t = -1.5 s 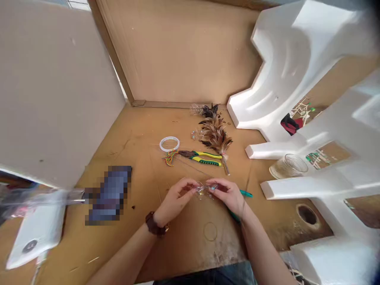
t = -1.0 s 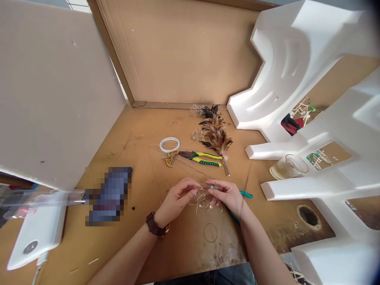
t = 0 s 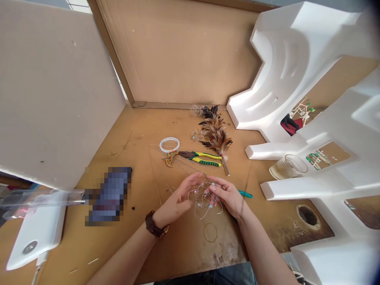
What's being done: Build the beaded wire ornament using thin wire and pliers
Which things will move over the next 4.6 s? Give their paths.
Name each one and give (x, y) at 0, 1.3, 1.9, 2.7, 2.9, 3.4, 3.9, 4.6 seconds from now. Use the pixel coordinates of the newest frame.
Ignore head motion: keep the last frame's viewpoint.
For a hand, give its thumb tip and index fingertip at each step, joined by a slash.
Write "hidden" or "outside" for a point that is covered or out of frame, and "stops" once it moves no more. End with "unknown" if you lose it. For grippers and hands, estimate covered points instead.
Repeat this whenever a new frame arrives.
beaded wire ornament: (205, 199) (201, 197) (202, 193) (201, 203) (199, 203) (202, 209) (205, 203) (209, 199)
left hand: (199, 199)/(201, 175) (206, 203)/(202, 181) (205, 211)/(198, 172) (208, 218)/(207, 184) (210, 221)/(206, 180) (212, 220)/(212, 198) (210, 225)/(200, 178) (206, 214)/(196, 176)
right hand: (211, 187)/(206, 177) (198, 213)/(204, 174) (202, 201)/(205, 174) (200, 205)/(196, 182) (201, 205)/(195, 183) (202, 208)/(193, 201) (204, 203)/(195, 195) (208, 199)/(200, 190)

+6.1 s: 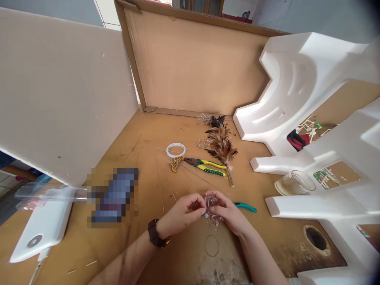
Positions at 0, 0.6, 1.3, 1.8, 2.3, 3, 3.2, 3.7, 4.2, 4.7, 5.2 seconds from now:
beaded wire ornament: (213, 210) (214, 205) (213, 207) (213, 204) (212, 202) (209, 201) (207, 199) (208, 204) (210, 204) (203, 208) (199, 204)
left hand: (206, 210)/(204, 211) (209, 209)/(208, 209) (208, 206)/(204, 202) (207, 202)/(208, 205) (202, 196)/(202, 190) (211, 208)/(213, 197) (209, 204)/(212, 193) (210, 213)/(210, 196) (209, 210)/(207, 200) (201, 195)/(200, 200) (197, 191)/(197, 195)
right hand: (209, 210)/(206, 196) (214, 201)/(213, 193) (217, 199)/(217, 196) (217, 197)/(220, 197) (218, 196)/(220, 194) (227, 192)/(215, 186) (215, 219)/(215, 182) (205, 216)/(211, 182) (215, 196)/(210, 188) (210, 201)/(211, 185) (210, 200)/(209, 186)

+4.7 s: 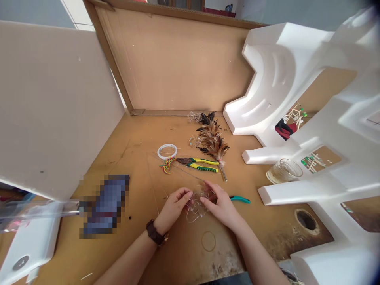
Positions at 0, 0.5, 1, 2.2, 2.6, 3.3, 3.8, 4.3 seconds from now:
beaded wire ornament: (198, 205) (193, 202) (197, 201) (197, 198) (196, 197) (192, 216) (194, 213) (194, 213)
left hand: (194, 193)/(194, 198) (190, 189)/(191, 193) (190, 189)/(194, 190) (187, 186)/(191, 188) (186, 186)/(190, 188) (185, 189)/(189, 190) (171, 180)/(173, 177) (181, 181)/(185, 178)
right hand: (203, 198)/(204, 181) (203, 196)/(202, 183) (206, 195)/(207, 182) (209, 191)/(207, 182) (198, 207)/(199, 182) (196, 208)/(192, 203) (201, 184)/(201, 186) (197, 183)/(198, 178)

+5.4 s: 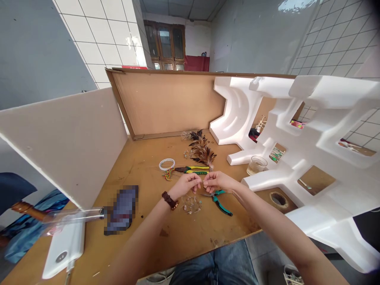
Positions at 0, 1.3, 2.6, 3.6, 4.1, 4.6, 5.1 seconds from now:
teal-handled needle-nose pliers: (217, 199) (217, 198) (231, 170) (229, 172) (234, 177) (241, 177) (237, 168)
thin wire piece: (202, 183) (205, 171) (201, 175) (200, 176) (204, 175) (204, 173) (199, 170)
left hand: (202, 181)/(200, 184) (205, 171)/(203, 174) (200, 171)/(198, 175) (201, 173)/(199, 175) (206, 174)/(203, 178) (202, 177)/(197, 181) (200, 170)/(193, 177)
right hand: (203, 183)/(204, 186) (220, 208)/(214, 188) (237, 164)/(225, 160) (237, 163)/(225, 163) (247, 181)/(240, 182) (257, 180)/(247, 182) (243, 171)/(231, 159)

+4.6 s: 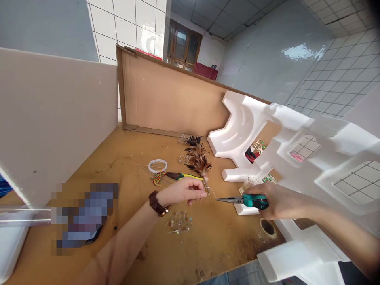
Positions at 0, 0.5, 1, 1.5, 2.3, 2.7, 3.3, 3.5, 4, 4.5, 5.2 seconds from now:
teal-handled needle-nose pliers: (246, 201) (245, 191) (230, 195) (230, 196) (231, 202) (229, 205) (211, 208) (215, 211) (213, 204) stops
thin wire piece: (212, 192) (206, 186) (204, 193) (204, 194) (211, 189) (208, 192) (212, 189) (212, 194) (195, 198) (186, 202) (183, 205)
left hand: (208, 195)/(200, 198) (205, 186)/(196, 192) (210, 187)/(199, 191) (209, 188)/(199, 192) (209, 188)/(199, 195) (206, 189)/(200, 196) (207, 189)/(200, 198) (207, 194)/(201, 203) (193, 201)/(189, 205) (177, 206)/(175, 211) (179, 205)/(180, 210)
right hand: (268, 210)/(257, 211) (254, 197)/(242, 180) (246, 191)/(230, 184) (246, 192)/(229, 184) (246, 211)/(237, 204) (241, 217)/(231, 205) (212, 214)/(215, 208) (212, 203)/(212, 198) (197, 201)/(194, 203) (190, 201)/(188, 204) (186, 205)/(185, 209)

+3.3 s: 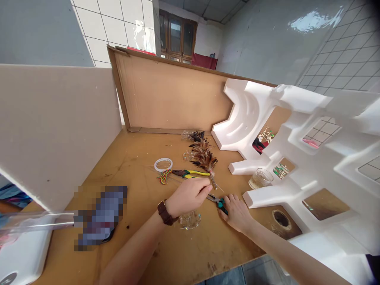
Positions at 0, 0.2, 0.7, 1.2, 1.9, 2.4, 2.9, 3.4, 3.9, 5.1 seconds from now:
thin wire piece: (216, 186) (217, 191) (201, 196) (193, 200) (189, 203) (188, 204) (187, 213) (188, 207) (188, 211) (188, 211)
left hand: (211, 186)/(205, 196) (212, 192)/(206, 201) (199, 199)/(196, 202) (184, 204)/(183, 208) (186, 202)/(188, 208) (190, 205)/(191, 201) (184, 201)/(184, 200) (184, 206)/(187, 207) (186, 212)/(188, 213) (185, 211)/(186, 213)
right hand: (221, 209)/(224, 203) (219, 199)/(219, 193) (203, 198)/(200, 200) (196, 199)/(195, 201) (193, 203)/(192, 206) (190, 204)/(189, 206) (193, 218)/(194, 211) (193, 211)/(190, 211) (193, 214)/(191, 213) (194, 214)/(189, 213)

